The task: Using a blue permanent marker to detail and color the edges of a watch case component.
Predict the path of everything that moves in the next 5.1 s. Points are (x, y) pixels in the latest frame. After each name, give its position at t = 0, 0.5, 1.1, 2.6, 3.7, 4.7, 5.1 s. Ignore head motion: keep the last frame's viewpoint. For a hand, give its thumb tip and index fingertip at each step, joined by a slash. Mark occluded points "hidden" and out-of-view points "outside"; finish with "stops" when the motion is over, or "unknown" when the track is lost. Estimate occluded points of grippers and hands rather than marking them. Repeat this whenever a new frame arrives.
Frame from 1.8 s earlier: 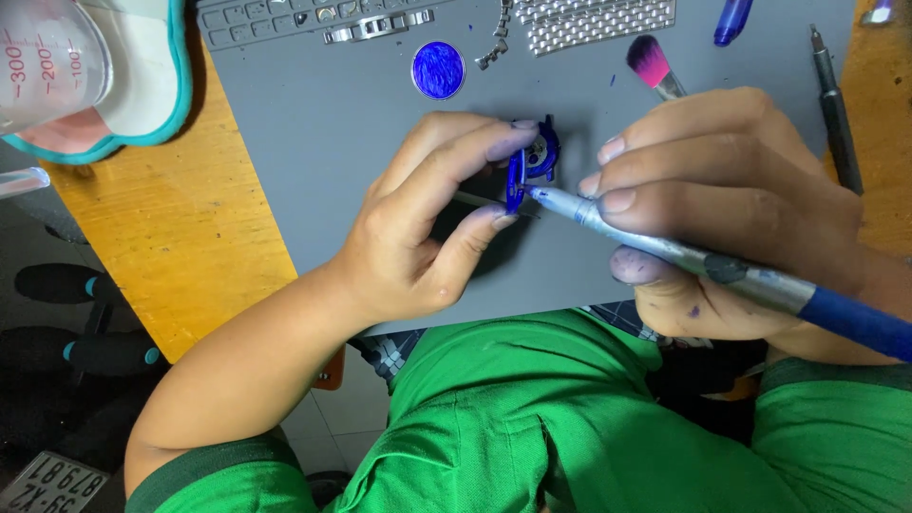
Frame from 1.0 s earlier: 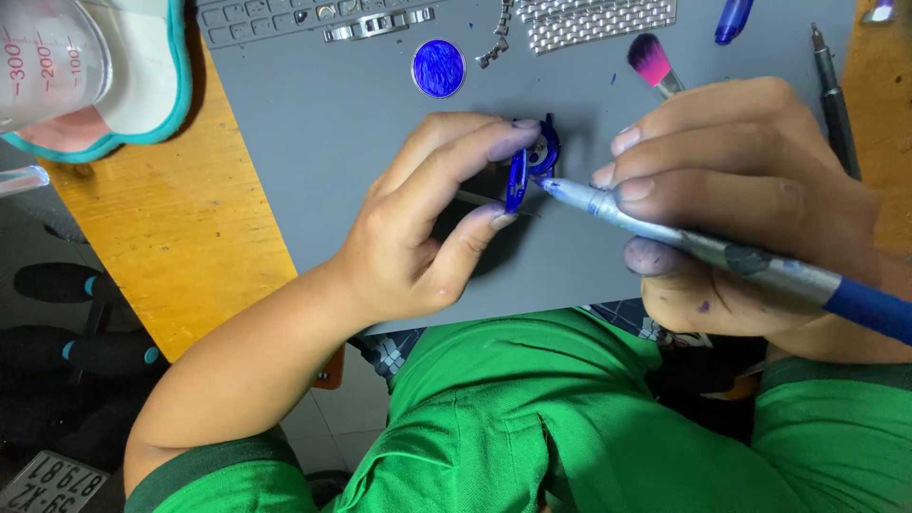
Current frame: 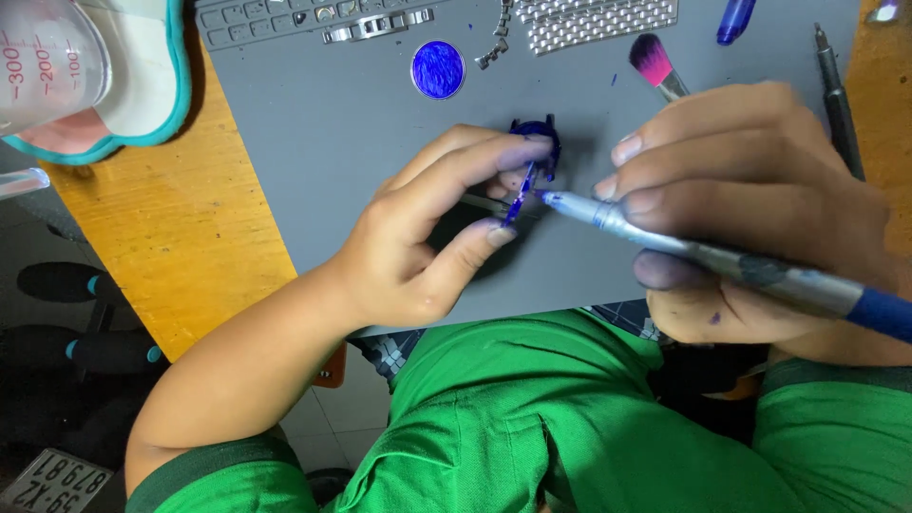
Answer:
pale plastic ring partly inked blue: (522, 194) (491, 224) (507, 255) (535, 208) (482, 154) stops
blue and silver permanent marker: (758, 271) (636, 185) (584, 234) (637, 167) (707, 257) (722, 250) (720, 252)
left hand: (502, 226)/(534, 146) (448, 250)/(534, 205) (471, 259)/(542, 215) (509, 253)/(516, 164) (462, 199)/(451, 118) (470, 206)/(459, 126) (463, 203)/(455, 126)
right hand: (638, 251)/(639, 206) (532, 264)/(587, 203) (504, 288)/(540, 251) (515, 279)/(591, 178) (636, 260)/(616, 191) (641, 244)/(622, 181) (645, 251)/(626, 187)

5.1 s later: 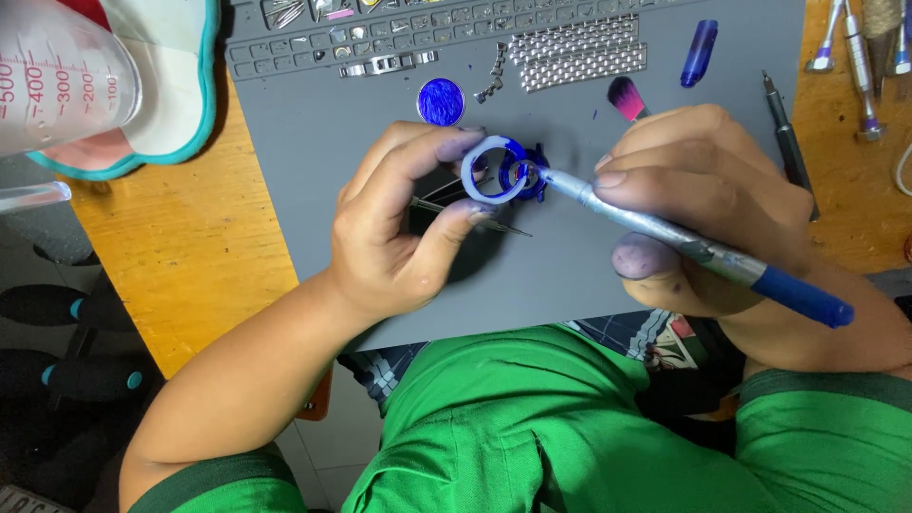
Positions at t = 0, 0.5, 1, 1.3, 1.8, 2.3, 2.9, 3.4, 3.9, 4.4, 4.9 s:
blue and silver permanent marker: (690, 242) (692, 243) (689, 241) (685, 244) (683, 256) (685, 259) (680, 249) (686, 252) (691, 256) (656, 284) (658, 268)
right hand: (629, 242)/(612, 192) (630, 240)/(615, 191) (626, 240)/(608, 189) (620, 246)/(601, 195) (621, 265)/(593, 214) (619, 268)/(601, 213) (619, 256)/(605, 198) (618, 252)/(604, 204) (625, 260)/(611, 202) (603, 312)/(592, 242) (603, 275)/(596, 220)

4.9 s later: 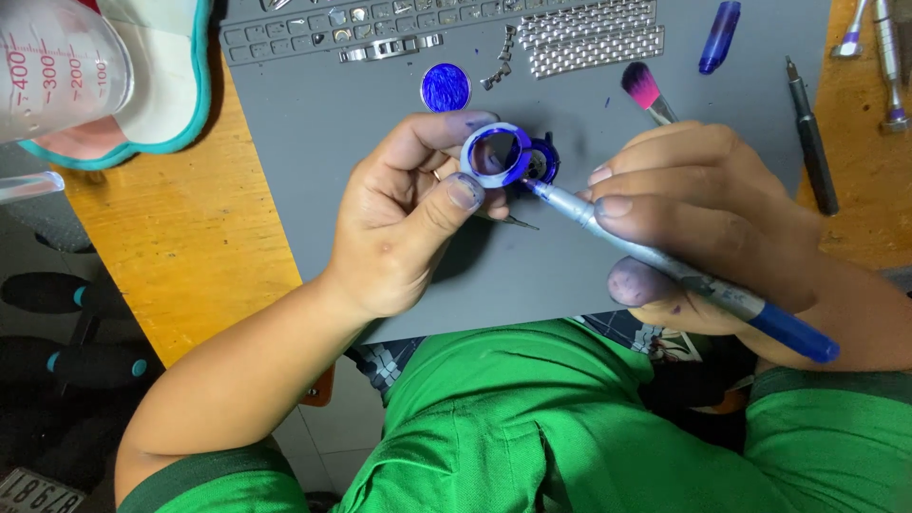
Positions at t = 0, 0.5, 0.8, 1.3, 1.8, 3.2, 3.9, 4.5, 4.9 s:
blue and silver permanent marker: (678, 268) (672, 255) (673, 257) (689, 253) (689, 247) (691, 250) (681, 253) (688, 253) (694, 250)
left hand: (467, 189)/(482, 134) (467, 182)/(474, 133) (466, 186)/(471, 132) (470, 188)/(472, 131) (478, 192)/(474, 134) (496, 196)/(469, 135) (495, 188)/(470, 132) (500, 193)/(476, 137) (503, 192)/(472, 134)
right hand: (618, 275)/(612, 216) (611, 260)/(606, 200) (614, 257)/(608, 199) (629, 255)/(618, 195) (632, 246)/(615, 190) (618, 252)/(603, 198) (621, 242)/(598, 203) (619, 256)/(599, 207) (620, 246)/(608, 200)

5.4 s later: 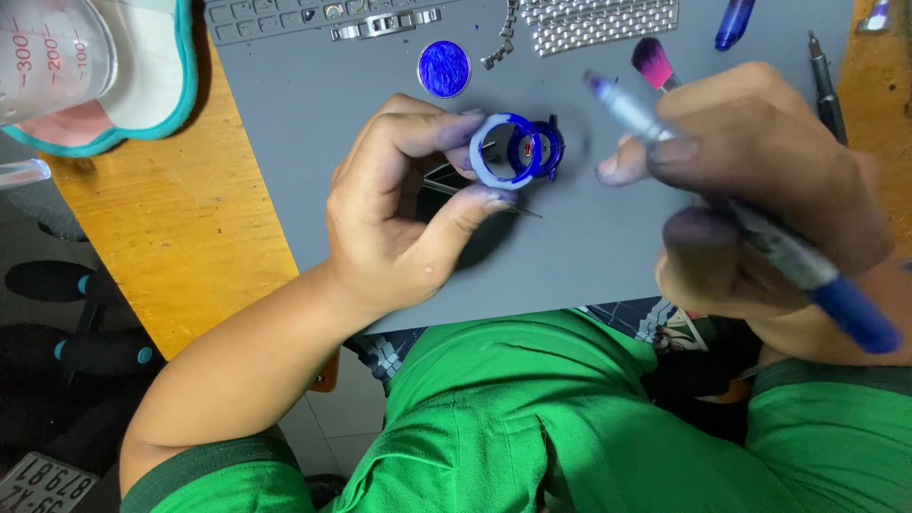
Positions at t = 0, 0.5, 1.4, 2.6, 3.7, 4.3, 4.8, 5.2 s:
pale plastic ring partly inked blue: (506, 151) (529, 199) (529, 175) (508, 157) (511, 159) (511, 165) stops
blue and silver permanent marker: (741, 211) (633, 169) (605, 172) (750, 237) (749, 251) (736, 270) stops
left hand: (503, 191)/(469, 128) (516, 245)/(494, 169) (520, 217)/(499, 132) (506, 205)/(495, 111) (512, 207)/(494, 116) (515, 214)/(490, 121) (521, 214)/(489, 130) (523, 212)/(486, 131)
right hand: (672, 198)/(652, 155) (553, 237)/(599, 157) (545, 200)/(568, 164) (643, 219)/(642, 166) (634, 240)/(631, 187) (626, 267)/(618, 203) (618, 267)/(605, 207) (629, 260)/(618, 205)

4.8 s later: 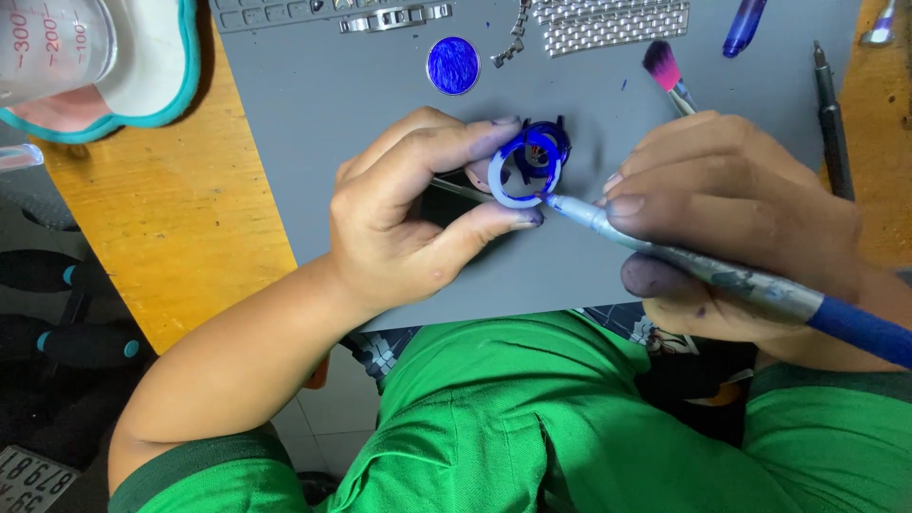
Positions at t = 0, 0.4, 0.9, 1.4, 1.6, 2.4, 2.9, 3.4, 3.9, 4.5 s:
blue and silver permanent marker: (741, 279) (748, 277) (752, 274) (747, 274) (740, 278) (714, 283) (730, 275) (714, 283) (704, 282) (700, 286)
left hand: (533, 215)/(505, 129) (535, 213)/(502, 130) (537, 216)/(504, 133) (533, 215)/(500, 132) (536, 215)/(503, 133) (540, 217)/(508, 136) (538, 213)/(506, 131) (543, 219)/(513, 140) (544, 221)/(520, 144) (536, 215)/(513, 142)
right hand: (631, 270)/(620, 210) (643, 264)/(633, 208) (647, 260)/(644, 200) (641, 264)/(635, 202) (634, 263)/(619, 212) (604, 271)/(597, 217) (636, 268)/(617, 212) (607, 271)/(597, 215) (596, 271)/(587, 216) (597, 278)/(588, 220)

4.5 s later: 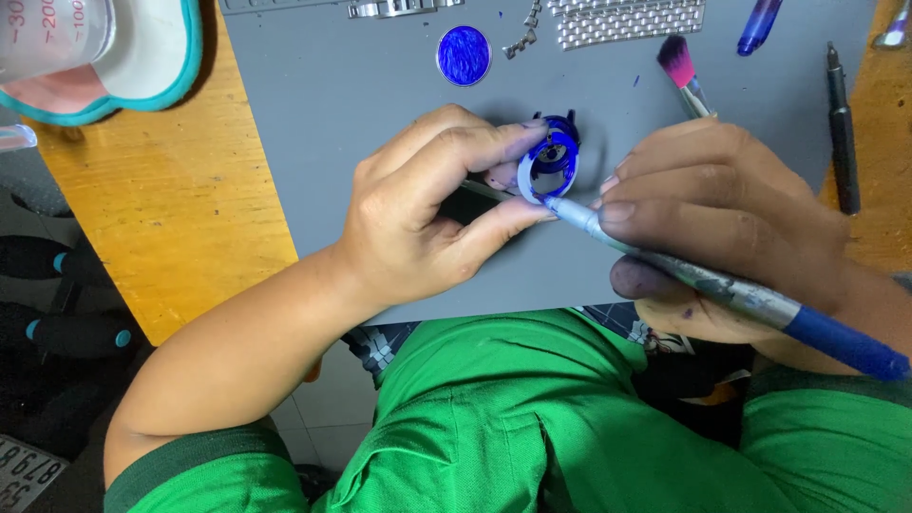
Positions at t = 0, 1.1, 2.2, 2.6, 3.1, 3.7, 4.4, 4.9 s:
blue and silver permanent marker: (724, 285) (742, 269) (740, 263) (808, 254) (809, 263) (798, 268) (803, 275) (790, 281)
left hand: (552, 210)/(531, 133) (563, 218)/(544, 140) (564, 216)/(547, 143) (558, 211)/(540, 127) (546, 212)/(534, 120) (542, 212)/(532, 122) (535, 208)/(523, 116) (538, 210)/(525, 117)
right hand: (615, 275)/(608, 215) (630, 258)/(628, 199) (642, 245)/(634, 196) (699, 236)/(699, 174) (697, 244)/(694, 182) (695, 252)/(683, 196) (686, 266)/(683, 205) (670, 267)/(671, 201)

